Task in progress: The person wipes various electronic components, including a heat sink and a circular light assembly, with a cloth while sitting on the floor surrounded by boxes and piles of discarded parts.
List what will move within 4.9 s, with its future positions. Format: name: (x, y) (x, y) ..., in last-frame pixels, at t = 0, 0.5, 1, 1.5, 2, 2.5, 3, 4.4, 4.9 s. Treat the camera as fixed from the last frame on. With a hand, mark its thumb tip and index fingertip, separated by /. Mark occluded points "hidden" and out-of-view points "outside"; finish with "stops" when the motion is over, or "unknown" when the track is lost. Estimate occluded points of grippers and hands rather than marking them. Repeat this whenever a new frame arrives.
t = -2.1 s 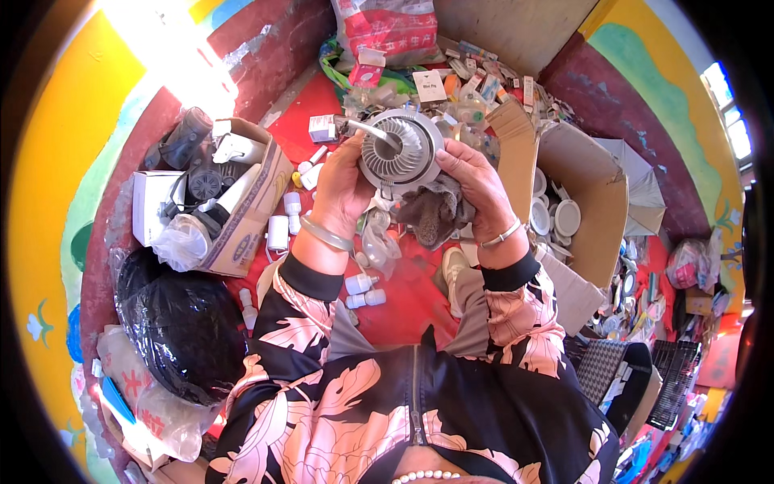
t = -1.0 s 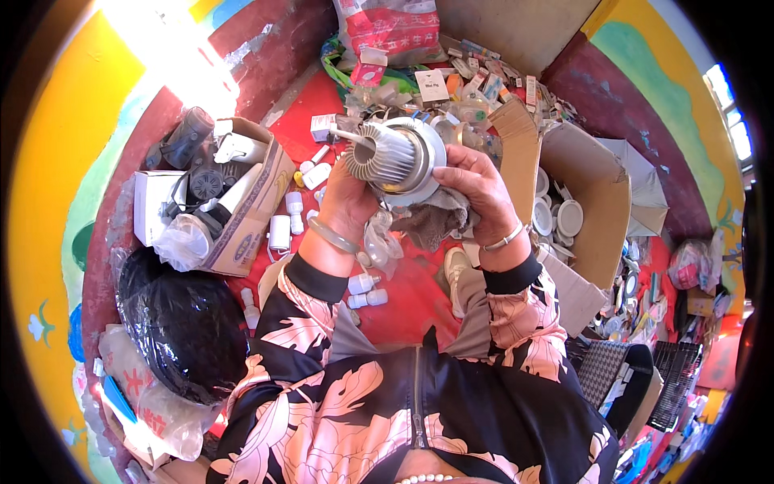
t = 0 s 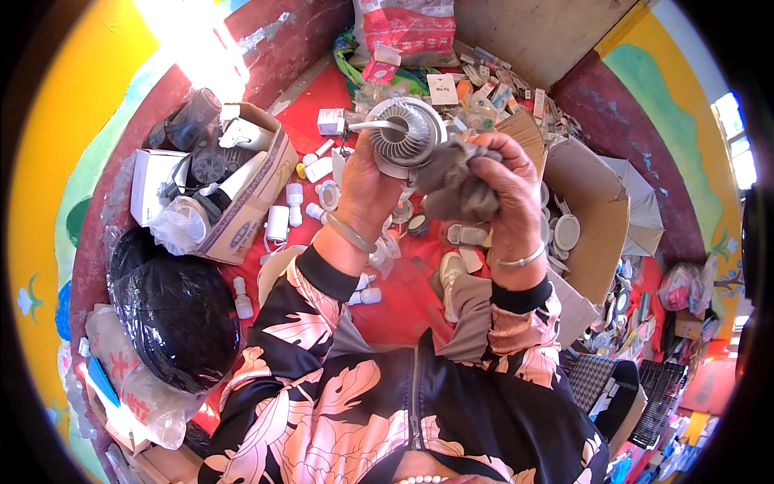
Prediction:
round silver LED downlight with finned heat sink: (405, 136) (420, 140) (436, 167) (437, 183) (427, 156) (385, 128) (400, 134) (423, 146) (446, 187)
gray-brown wiping cloth: (457, 181) (447, 206) (485, 199) (484, 180) (462, 210) (454, 193) (448, 181) (442, 220) (482, 217)
left hand: (365, 121)/(401, 108) (381, 120)/(415, 108) (424, 156)/(431, 138) (430, 163)/(436, 154) (393, 129)/(419, 124) (343, 115)/(366, 101) (346, 120)/(382, 107) (393, 133)/(406, 106) (439, 166)/(440, 146)
right hand: (474, 160)/(475, 143) (457, 165)/(458, 158) (479, 176)/(482, 162) (480, 177)/(487, 162) (454, 183)/(458, 173) (477, 165)/(466, 156) (466, 154)/(466, 141) (458, 165)/(460, 159) (470, 170)/(478, 164)

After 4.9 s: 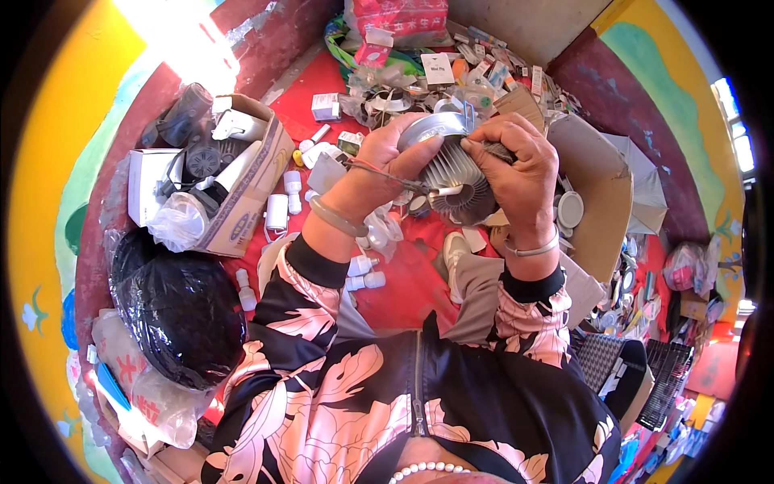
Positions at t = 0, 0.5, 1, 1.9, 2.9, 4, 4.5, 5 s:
round silver LED downlight with finned heat sink: (445, 163) (437, 154) (407, 122) (385, 102) (395, 108) (447, 157) (441, 181) (440, 178)
gray-brown wiping cloth: (484, 194) (475, 193) (440, 200) (438, 172) (466, 173) (482, 195) (457, 205) (475, 199)
small white LED driver box: (327, 173) (327, 180) hidden hidden hidden (350, 155) (356, 162) (344, 162)
left hand: (436, 141)/(437, 122) (415, 124)/(424, 112) (378, 105)/(393, 90) (352, 94)/(373, 82) (348, 106)/(381, 81) (435, 137)/(443, 128) (446, 149)/(452, 152) (431, 150)/(433, 150)
right hand: (470, 145)/(477, 138) (467, 139)/(471, 133) (442, 144)/(439, 143) (443, 141)/(441, 129) (492, 121)/(489, 110) (478, 151)/(476, 141) (454, 171)/(457, 171) (460, 161)/(461, 155)

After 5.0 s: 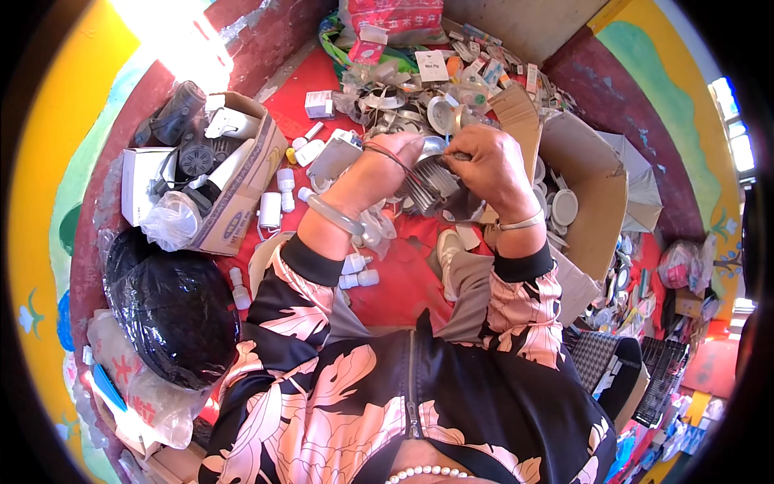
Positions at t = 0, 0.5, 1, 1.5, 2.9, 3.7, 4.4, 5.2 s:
round silver LED downlight with finned heat sink: (432, 175) (405, 128) (393, 119) (389, 115) (392, 109) (384, 108) (432, 170) (397, 135)
gray-brown wiping cloth: (467, 196) (472, 192) (469, 181) (431, 171) (401, 198) (455, 173) (472, 163) (483, 186)
small white LED driver box: (335, 160) (306, 151) hidden hidden hidden hidden (335, 167) hidden
left hand: (422, 147)/(425, 147) (364, 97)/(389, 93) (359, 109)/(378, 96) (360, 108)/(384, 94) (370, 117)/(378, 110) (344, 95)/(372, 77) (415, 129)/(427, 131) (355, 103)/(387, 97)
right hand: (451, 158)/(452, 153) (464, 155)/(465, 149) (474, 140)/(475, 135) (437, 139)/(439, 134) (391, 155)/(387, 150) (467, 126)/(464, 120) (458, 156)/(458, 147) (483, 138)/(478, 133)

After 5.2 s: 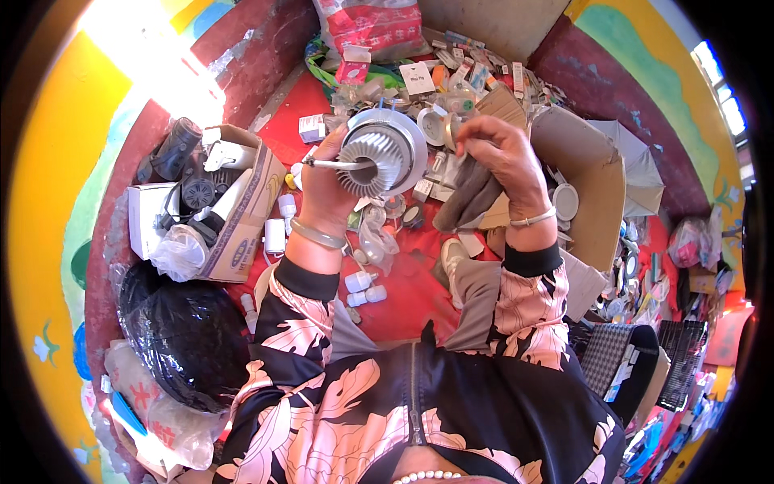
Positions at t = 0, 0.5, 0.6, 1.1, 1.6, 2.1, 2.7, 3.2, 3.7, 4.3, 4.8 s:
round silver LED downlight with finned heat sink: (380, 154) (367, 152) (371, 144) (429, 115) (414, 131) (395, 135) (382, 144) (378, 128) (381, 130) (385, 138) (414, 115)
gray-brown wiping cloth: (469, 194) (427, 212) (424, 211) (460, 192) (478, 176) (497, 157) (414, 125) (428, 177) (442, 197) (439, 202) (460, 199)
left hand: (337, 128)/(367, 119) (319, 130)/(352, 120) (328, 125)/(356, 116) (370, 135)/(372, 131) (395, 144)/(390, 125) (357, 121)/(387, 108) (345, 129)/(394, 115) (326, 116)/(364, 102) (327, 116)/(367, 105) (346, 127)/(368, 114) (339, 123)/(382, 111)
right hand: (463, 147)/(459, 142) (404, 168)/(398, 174) (409, 156)/(401, 165) (449, 134)/(458, 148) (403, 179)/(411, 167) (557, 101)/(525, 96) (394, 153)/(389, 126) (442, 157)/(427, 153) (437, 136)/(424, 139) (425, 137)/(409, 137) (458, 130)/(442, 127)

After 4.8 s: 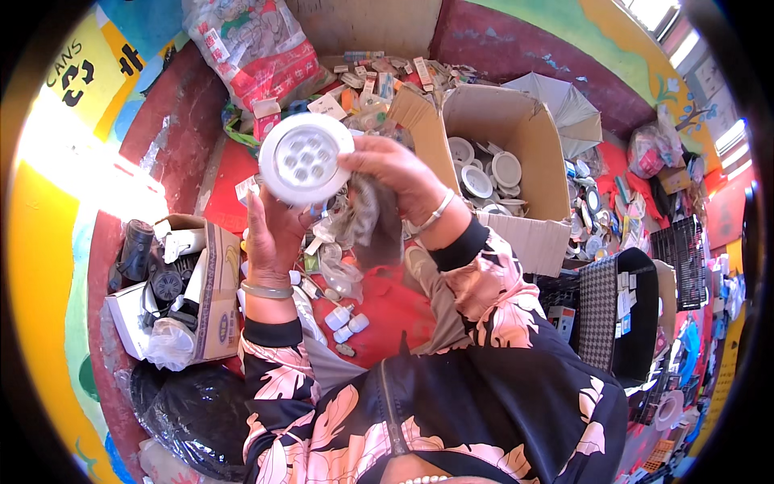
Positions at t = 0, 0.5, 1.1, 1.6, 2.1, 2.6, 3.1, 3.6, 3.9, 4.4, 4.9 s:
round silver LED downlight with finned heat sink: (305, 159) (500, 36) (500, 89) (491, 144) (485, 155) (502, 102) (489, 85) (473, 314) (471, 344) (465, 338) (448, 338)
gray-brown wiping cloth: (373, 215) (511, 126) (499, 139) (488, 182) (485, 189) (506, 144) (518, 167) (524, 333) (522, 356) (521, 343) (384, 234)
small white LED driver box: hidden (459, 123) (476, 141) hidden hidden hidden (409, 152) (359, 219) (388, 242) (391, 246) (384, 247)
left hand: (247, 190)/(284, 163) (257, 188)/(273, 192) (281, 185)/(289, 199) (303, 175)/(310, 184) (307, 173)/(315, 180) (325, 174)/(335, 179) (365, 179)/(407, 191) (343, 222)/(355, 202) (372, 239)/(393, 227) (359, 229)/(402, 231) (376, 226)/(403, 219)
right hand: (346, 156)/(335, 158) (527, 55)/(512, 54) (511, 99)/(506, 101) (496, 151)/(493, 155) (491, 158)/(492, 162) (518, 111)/(515, 112) (524, 91)/(500, 92) (497, 309)/(481, 302) (493, 340)/(480, 334) (499, 326)/(488, 314) (401, 265)/(399, 249)

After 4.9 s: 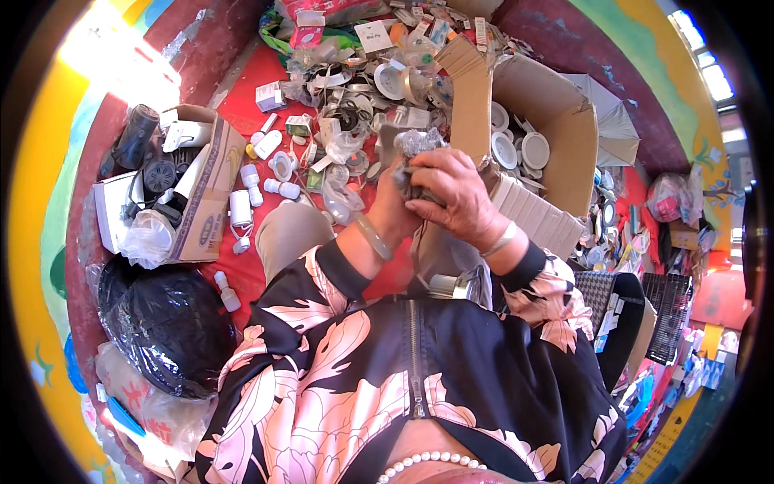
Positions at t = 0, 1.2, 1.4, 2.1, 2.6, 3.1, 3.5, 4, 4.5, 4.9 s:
gray-brown wiping cloth: (414, 157) (486, 160) (446, 159) (428, 176) (430, 177) (475, 164) (436, 164) (500, 163) (467, 183) (489, 181)
small white LED driver box: (403, 177) (424, 164) (434, 183) (411, 161) (415, 152) (426, 174) (427, 195) (441, 169) (455, 167) (442, 168)
left hand: (401, 153)/(430, 154) (402, 140)/(437, 148) (416, 147)/(446, 157) (393, 136)/(424, 145) (395, 129)/(429, 140) (412, 141)/(438, 153) (416, 145)/(438, 147) (439, 155)/(449, 142) (455, 176)/(467, 155) (434, 161)/(450, 147)
right hand: (422, 196)/(426, 178) (492, 146)/(495, 145) (441, 164)/(449, 159) (422, 183)/(422, 160) (425, 188)/(425, 175) (512, 137)/(505, 128) (432, 163)/(440, 141) (531, 147)/(527, 132) (466, 169)/(473, 147) (522, 150)/(509, 143)

